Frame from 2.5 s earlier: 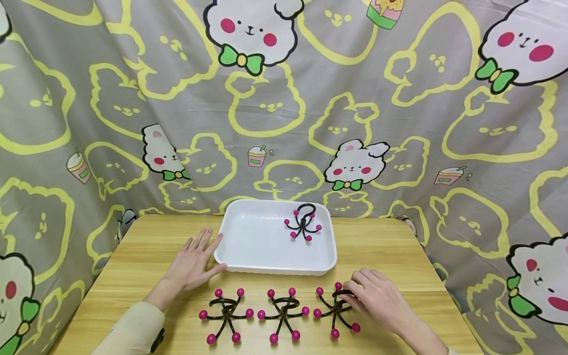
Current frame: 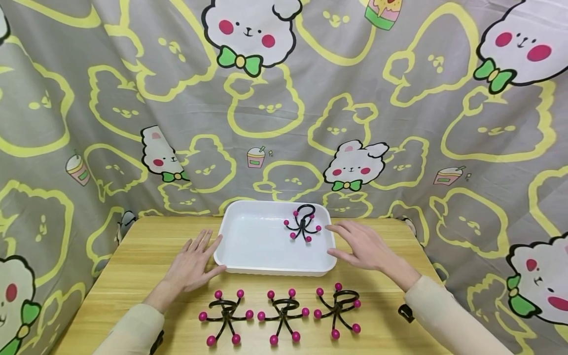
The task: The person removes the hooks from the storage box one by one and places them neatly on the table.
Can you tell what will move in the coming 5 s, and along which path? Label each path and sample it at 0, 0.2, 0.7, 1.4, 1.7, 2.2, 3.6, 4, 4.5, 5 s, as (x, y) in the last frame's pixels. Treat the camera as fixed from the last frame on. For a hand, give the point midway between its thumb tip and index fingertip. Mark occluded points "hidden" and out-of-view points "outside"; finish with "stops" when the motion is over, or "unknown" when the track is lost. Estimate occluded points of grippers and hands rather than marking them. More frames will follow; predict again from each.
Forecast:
black six-pronged hook with pink ball tips: (303, 224) (303, 224) (303, 224) (303, 224) (303, 224) (303, 224) (303, 224) (304, 227) (309, 227) (321, 228)
right hand: (327, 241) (325, 239) (317, 231) (312, 213) (310, 209) (305, 207) (305, 213) (306, 212) (312, 211) (326, 211)

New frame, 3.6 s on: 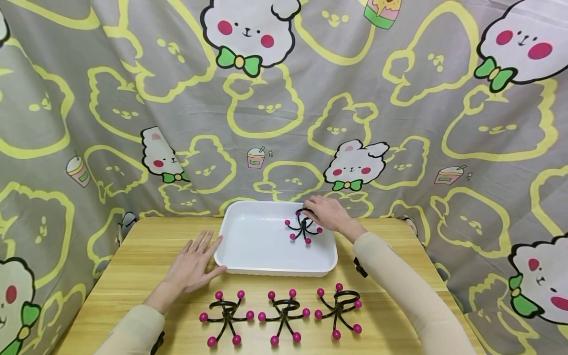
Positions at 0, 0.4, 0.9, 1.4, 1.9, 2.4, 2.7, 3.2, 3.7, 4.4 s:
black six-pronged hook with pink ball tips: (304, 225) (304, 227) (309, 228) (321, 228) (342, 228) (366, 242) (379, 250) (388, 269) (392, 289) hidden
right hand: (305, 213) (306, 213) (312, 212) (327, 212) (351, 211) (379, 225) (393, 235) (403, 256) (409, 279) unknown

